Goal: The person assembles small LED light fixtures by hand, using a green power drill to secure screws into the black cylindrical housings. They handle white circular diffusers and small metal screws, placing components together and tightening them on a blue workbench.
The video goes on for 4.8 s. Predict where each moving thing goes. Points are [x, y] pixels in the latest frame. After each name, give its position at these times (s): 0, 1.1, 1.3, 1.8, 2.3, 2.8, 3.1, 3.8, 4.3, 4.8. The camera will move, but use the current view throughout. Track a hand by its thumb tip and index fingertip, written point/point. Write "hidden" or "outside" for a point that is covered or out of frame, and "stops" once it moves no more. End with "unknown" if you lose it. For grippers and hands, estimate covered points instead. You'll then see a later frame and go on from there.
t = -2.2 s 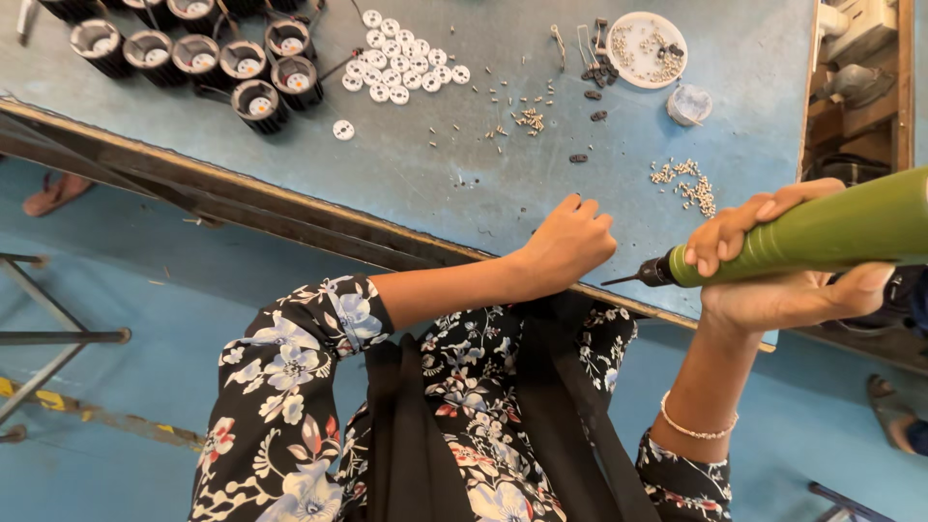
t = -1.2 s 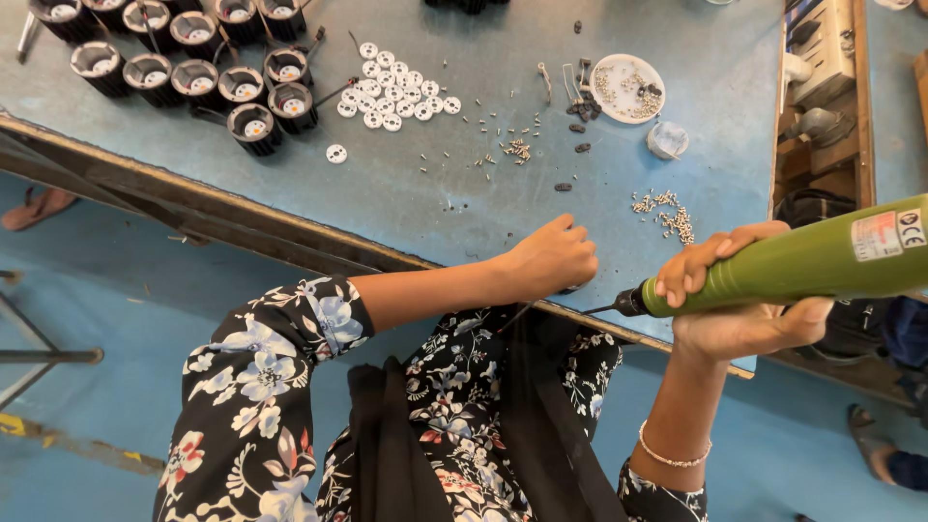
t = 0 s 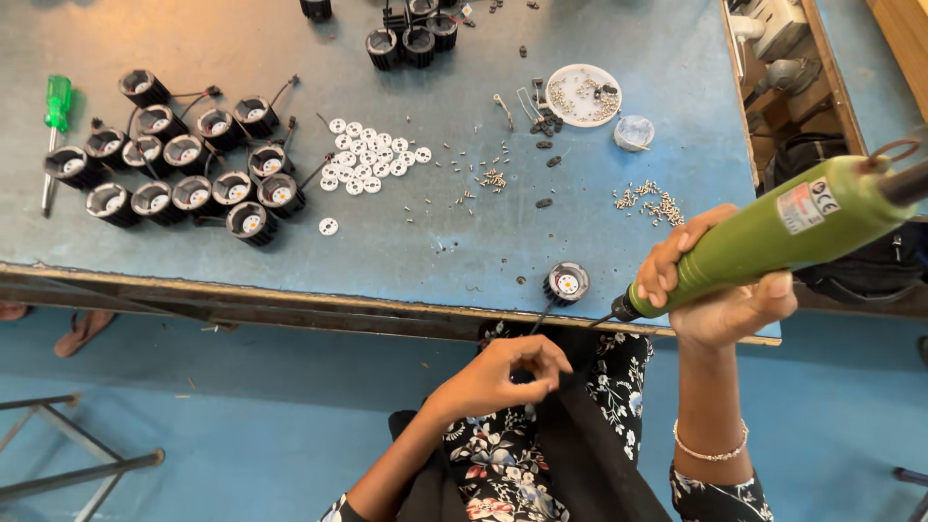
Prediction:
green power drill: [754, 239] [761, 251] [765, 244] [773, 265] [773, 266] [772, 291] [785, 281] [758, 250] [733, 238] [694, 247]
black cylindrical LED housing with wire: [566, 283] [566, 283] [566, 283] [566, 283] [566, 283] [566, 283] [566, 283] [566, 283] [549, 291] [531, 302]
small metal screw: hidden hidden hidden [572, 345] [578, 346] [576, 367] [575, 364] [590, 301] [577, 282] [556, 272]
left hand: [554, 386]/[567, 368] [474, 296]/[473, 289] [545, 362]/[544, 351] [562, 352]/[552, 313] [566, 350]/[558, 306] [565, 371]/[565, 317] [567, 369]/[555, 316] [582, 337]/[563, 286] [557, 304]/[543, 263] [529, 317]/[529, 289]
right hand: [798, 278]/[690, 253] [795, 283]/[690, 262] [792, 283]/[687, 253] [816, 313]/[688, 268] [799, 304]/[687, 276] [815, 339]/[690, 301] [832, 330]/[692, 291] [833, 299]/[705, 242] [834, 278]/[715, 251] [765, 285]/[697, 231]

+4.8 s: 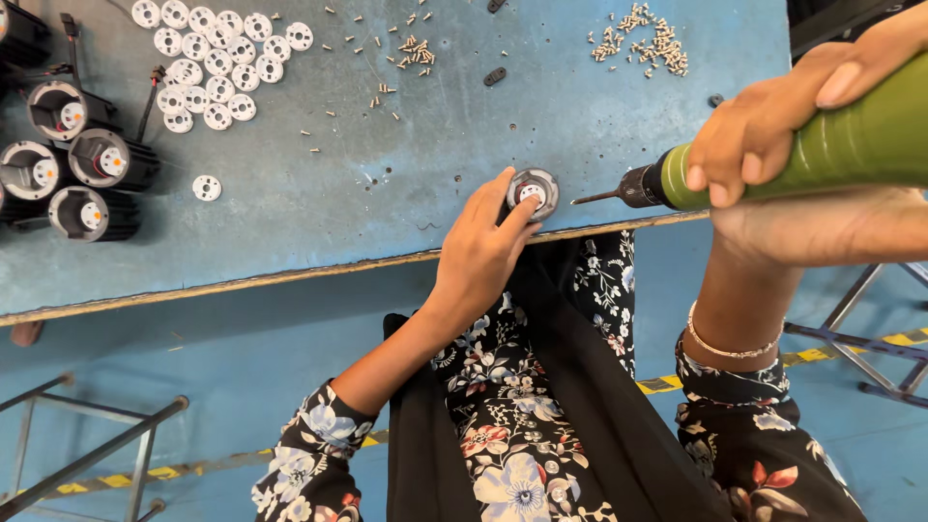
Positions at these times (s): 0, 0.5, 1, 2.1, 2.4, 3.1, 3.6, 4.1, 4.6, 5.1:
green power drill: [826, 142] [810, 136] [799, 129] [900, 82] outside [850, 4] outside outside outside outside
black cylindrical LED housing with wire: [531, 196] [538, 201] [537, 202] [548, 180] [548, 182] [550, 189] [553, 204] [558, 211] stops
small metal screw: [574, 202] [573, 197] hidden hidden hidden hidden hidden hidden [686, 140] [686, 140]
left hand: [534, 227]/[528, 195] [534, 232]/[538, 197] [517, 227]/[528, 197] [535, 187]/[535, 184] [539, 184]/[540, 181] [579, 221]/[531, 165] [560, 231]/[542, 177] [571, 235]/[545, 188] [575, 238]/[543, 192] [556, 249]/[550, 202]
right hand: outside/[827, 99] outside/[817, 92] outside/[775, 67] outside/[818, 83] outside/[834, 99] [891, 61]/outside [570, 241]/[565, 204] [577, 247]/[554, 210] [594, 243]/[563, 214] [562, 244]/[576, 197]

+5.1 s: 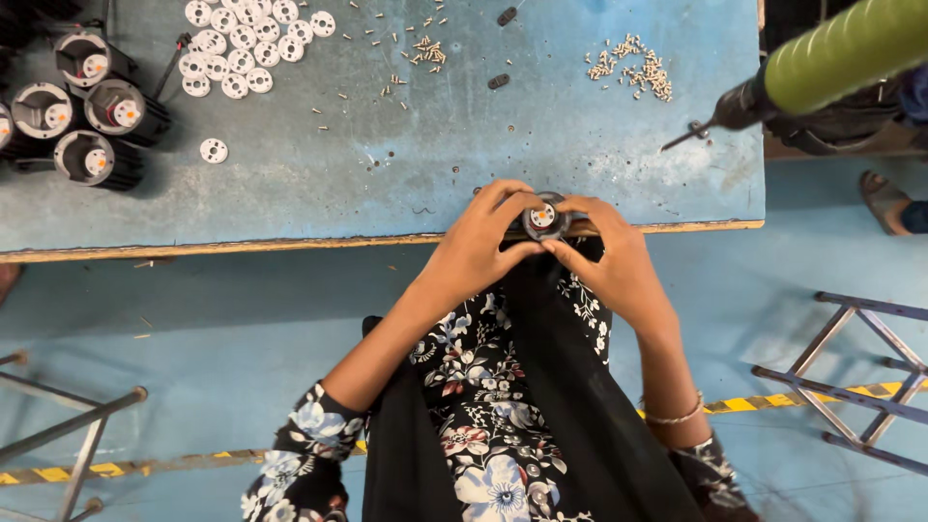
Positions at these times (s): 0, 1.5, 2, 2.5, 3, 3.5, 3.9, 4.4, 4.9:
green power drill: [841, 58] [841, 58] [841, 58] [841, 58] [841, 58] [841, 58] [809, 29] [864, 72] [824, 84]
black cylindrical LED housing with wire: [542, 218] [549, 213] [557, 221] [585, 195] [560, 199] stops
small metal screw: [663, 149] [663, 149] [663, 149] hidden hidden hidden [648, 148] [611, 199] [586, 206]
left hand: [541, 250]/[540, 204] [552, 246]/[538, 192] [546, 245]/[538, 179] [581, 230]/[576, 171] [562, 236]/[560, 194] [563, 233]/[562, 199] [561, 236]/[560, 201] [563, 230]/[557, 202] [565, 229]/[560, 201]
right hand: [547, 245]/[564, 203] [555, 236]/[555, 202] [566, 255]/[579, 192] [558, 214]/[593, 187] [603, 307]/[624, 260] [806, 214]/[777, 149] outside outside/[818, 67] [924, 144]/[749, 98]

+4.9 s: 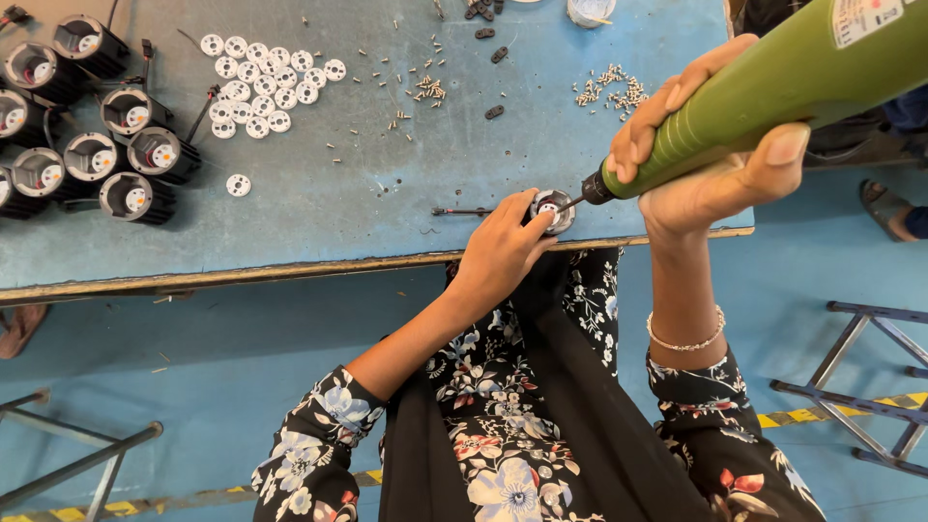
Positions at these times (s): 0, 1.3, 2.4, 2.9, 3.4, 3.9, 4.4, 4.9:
green power drill: [761, 94] [723, 101] [735, 94] [717, 99] [702, 88] [694, 102] [759, 95] [697, 54]
black cylindrical LED housing with wire: [550, 212] [549, 210] [547, 213] [546, 212] [546, 215] [551, 211] [556, 214] [546, 232]
left hand: [553, 240]/[545, 214] [550, 239]/[547, 210] [560, 240]/[531, 176] [559, 239]/[539, 182] [559, 240]/[537, 185] [563, 232]/[539, 183] [566, 234]/[549, 183] [549, 257]/[524, 207]
right hand: [810, 132]/[686, 109] [743, 134]/[660, 112] [830, 126]/[675, 91] [791, 135]/[654, 104] [618, 125]/[652, 98] [600, 122]/[606, 142] [800, 8]/outside [572, 256]/[553, 230]

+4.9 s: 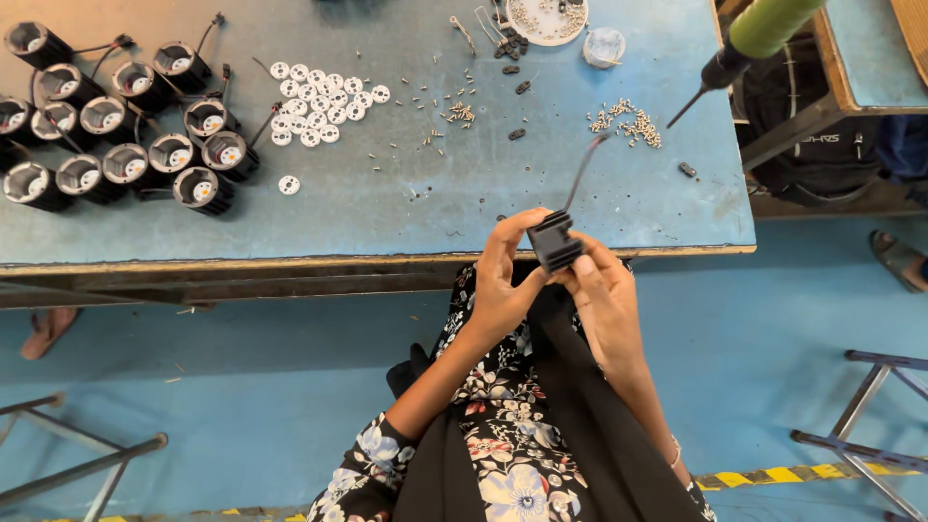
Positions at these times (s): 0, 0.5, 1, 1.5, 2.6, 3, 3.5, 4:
black cylindrical LED housing with wire: [554, 241] [543, 257] [556, 276] [559, 278] [530, 249] [554, 231] [532, 230] [516, 225]
left hand: [556, 263]/[536, 217] [554, 286]/[547, 228] [567, 307]/[563, 250] [572, 301]/[556, 256] [532, 246]/[525, 253] [507, 224]/[516, 243] [499, 229]/[506, 227] [529, 254]/[523, 202]
right hand: [577, 261]/[560, 241] [570, 265]/[575, 226] [581, 263]/[578, 255] [583, 258]/[577, 254] [543, 271]/[546, 249] [583, 229]/[582, 220] [548, 229]/[554, 214] [535, 250]/[530, 238]

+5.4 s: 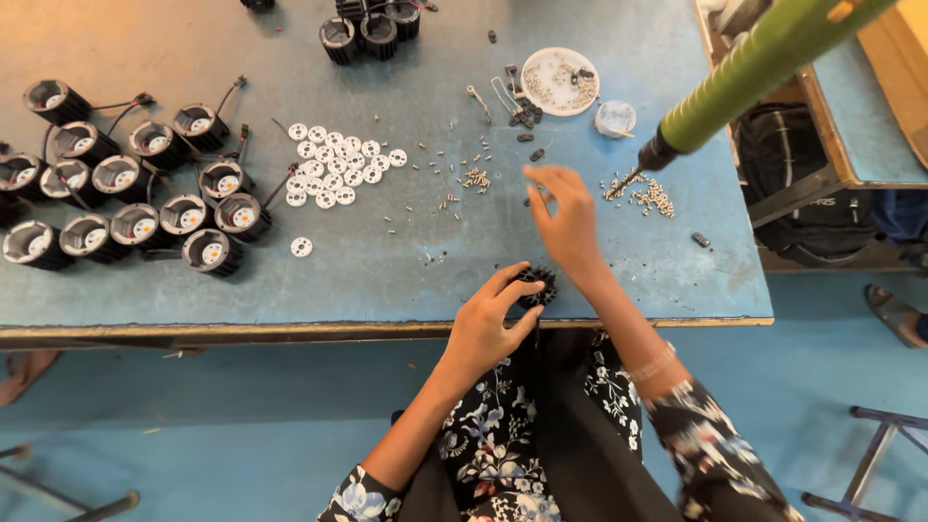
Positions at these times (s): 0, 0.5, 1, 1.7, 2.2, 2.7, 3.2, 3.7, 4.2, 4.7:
small black plastic clip: [525, 138] [526, 142] [532, 259] [531, 281] [532, 288] hidden hidden hidden hidden hidden
small metal screw: hidden hidden hidden hidden hidden hidden hidden [641, 185] [609, 181] [628, 206]
left hand: [538, 310]/[536, 284] [533, 310]/[531, 285] [533, 308]/[513, 264] [533, 309]/[523, 277] [527, 292]/[524, 286] [527, 288]/[521, 278] [527, 281]/[520, 272] [527, 284]/[519, 276] [532, 281]/[524, 275] [533, 279]/[526, 272]
right hand: [534, 190]/[529, 172] [525, 145]/[527, 137] [546, 265]/[541, 255] [536, 289]/[539, 282] [537, 294]/[541, 289] [578, 270]/[575, 266] [635, 210]/[642, 210] [647, 194]/[644, 184] [610, 187]/[612, 184] [627, 212]/[644, 205]

